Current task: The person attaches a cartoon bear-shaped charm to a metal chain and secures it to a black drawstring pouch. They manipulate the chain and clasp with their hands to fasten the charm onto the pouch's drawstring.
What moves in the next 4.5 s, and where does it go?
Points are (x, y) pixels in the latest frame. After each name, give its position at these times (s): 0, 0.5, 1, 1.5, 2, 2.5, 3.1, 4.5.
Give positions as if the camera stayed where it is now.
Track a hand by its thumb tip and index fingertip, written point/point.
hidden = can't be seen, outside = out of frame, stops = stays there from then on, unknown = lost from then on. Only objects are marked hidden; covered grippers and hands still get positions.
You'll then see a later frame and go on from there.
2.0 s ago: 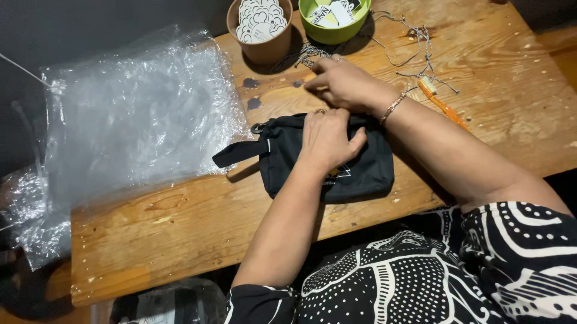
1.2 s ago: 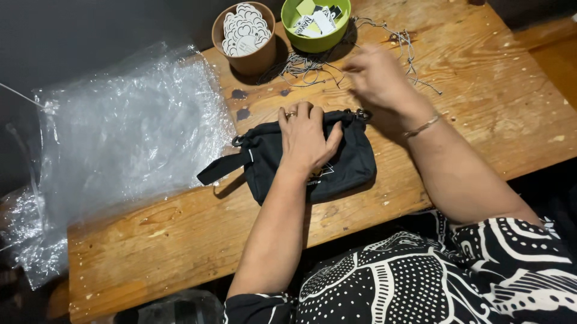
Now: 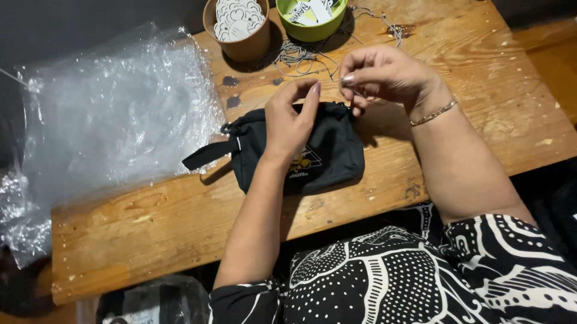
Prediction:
short thin gray chain: (357, 92) (369, 91) (390, 75) (342, 79) (370, 87) (363, 83) (338, 86) (339, 91)
left hand: (318, 87)/(320, 86) (348, 88)/(345, 89) (331, 86)/(326, 98) (339, 83)/(330, 88) (349, 97)/(336, 103) (335, 94)/(340, 94) (327, 91)/(320, 92) (320, 96)/(321, 94)
right hand: (347, 82)/(345, 83) (354, 80)/(355, 72) (387, 67)/(388, 64) (350, 81)/(331, 77) (359, 113)/(360, 98) (354, 104)/(351, 98) (340, 92)/(337, 85) (341, 96)/(340, 89)

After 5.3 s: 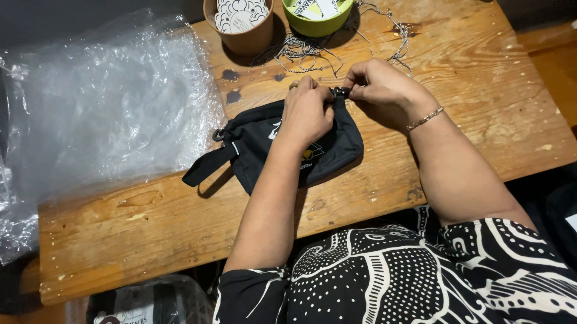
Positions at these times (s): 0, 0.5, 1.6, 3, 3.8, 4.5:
short thin gray chain: (348, 92) (337, 91) (335, 79) (332, 85) (343, 82) (346, 86)
left hand: (327, 107)/(332, 99) (341, 104)/(325, 107) (329, 93)/(333, 93) (332, 102)/(327, 102) (328, 95)/(330, 103) (325, 96)/(329, 101)
right hand: (349, 96)/(346, 94) (336, 94)/(336, 94) (333, 81)/(336, 77) (332, 86)/(337, 81) (338, 90)/(338, 80) (342, 96)/(335, 82)

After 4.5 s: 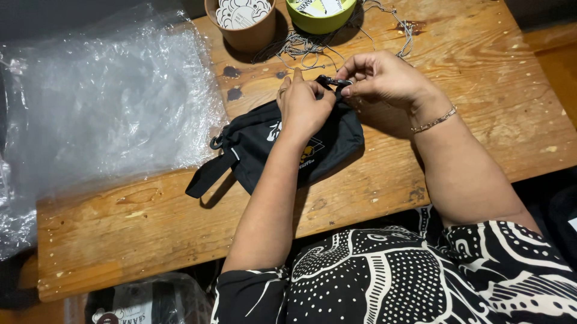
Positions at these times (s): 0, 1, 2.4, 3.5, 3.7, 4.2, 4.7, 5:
short thin gray chain: (349, 84) (359, 85) (325, 91) (329, 92) (330, 94) hidden hidden hidden
left hand: (328, 94)/(331, 99) (322, 94)/(312, 76) (301, 92)/(311, 82) (305, 103)/(314, 99) (312, 111)/(309, 109) (307, 112)/(303, 111) (309, 104)/(300, 99) (308, 102)/(307, 100)
right hand: (344, 94)/(338, 79) (345, 101)/(342, 86) (328, 95)/(323, 87) (327, 96)/(327, 92) (330, 97)/(328, 93) (337, 99)/(341, 93) stops

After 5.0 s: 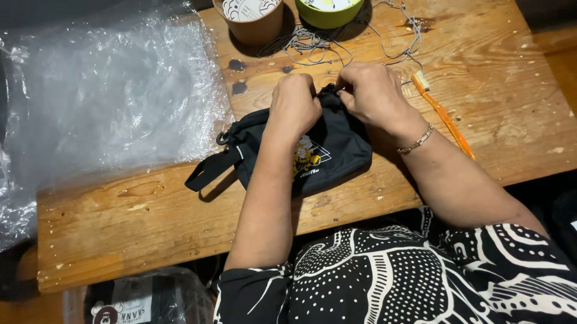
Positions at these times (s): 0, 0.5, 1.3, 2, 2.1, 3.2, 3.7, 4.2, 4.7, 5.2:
short thin gray chain: hidden hidden (349, 87) (347, 80) (348, 82) (340, 83) (338, 82) (360, 74) hidden hidden
left hand: (314, 98)/(313, 96) (318, 108)/(334, 98) (339, 95)/(324, 109) (338, 94)/(320, 106) (335, 95)/(313, 108) (345, 94)/(336, 89) (339, 93)/(339, 88) (339, 89)/(338, 88) (337, 86)/(339, 86) (340, 84)/(342, 85)
right hand: (343, 93)/(344, 88) (344, 91)/(342, 87) (351, 85)/(346, 83) (349, 82)/(348, 73) (348, 85)/(349, 74) (338, 82)/(337, 76) (338, 84)/(337, 76) (358, 63)/(356, 63) (368, 97)/(371, 95) (342, 55)/(343, 53)

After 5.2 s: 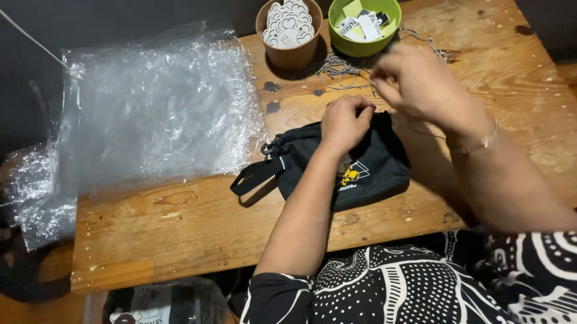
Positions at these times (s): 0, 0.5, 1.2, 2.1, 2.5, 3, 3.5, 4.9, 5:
brown and white bear-shaped charm: hidden (279, 32) (293, 25) (322, 21) (388, 126) (386, 130) (383, 137) (375, 141) (375, 140)
left hand: (371, 108)/(372, 108) (374, 112)/(366, 117) (371, 114)/(368, 114) (377, 113)/(380, 113) (373, 101)/(374, 111) (379, 120)/(374, 120) (390, 126)/(383, 122) (381, 129)/(369, 126) (380, 127)/(370, 125)
right hand: (377, 81)/(378, 80) (288, 39)/(290, 21) (298, 6)/(303, 6) (350, 20)/(352, 14) (409, 125)/(413, 118) (409, 126)/(397, 122) (389, 127)/(392, 121) (406, 94)/(412, 92) (411, 95)/(416, 94)

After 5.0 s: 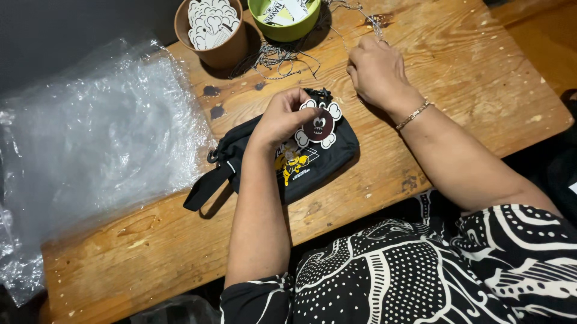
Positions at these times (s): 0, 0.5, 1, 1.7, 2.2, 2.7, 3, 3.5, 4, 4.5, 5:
brown and white bear-shaped charm: (318, 124) (319, 111) (308, 94) (304, 89) (308, 87) (311, 83) (310, 88) (312, 95) (314, 95) (314, 92) (314, 90)
tangled thin gray chain: (377, 31) (359, 74) (310, 66) (304, 76) (308, 75) (308, 73) (311, 67) (311, 71) (309, 78) stops
left hand: (320, 110)/(310, 109) (317, 98)/(311, 98) (303, 81)/(303, 73) (302, 80)/(299, 68) (308, 81)/(310, 74) (305, 80)/(307, 67) (303, 76)/(302, 75) (305, 79)/(306, 80) (310, 82)/(307, 74) stops
right hand: (350, 68)/(355, 66) (347, 64)/(350, 62) (305, 64)/(301, 58) (308, 75)/(312, 73) (314, 77)/(319, 76) (312, 73)/(317, 73) (313, 64)/(318, 69) (315, 72)/(317, 70) (313, 79)/(321, 79) (318, 82)/(322, 84) (314, 78)/(322, 82)

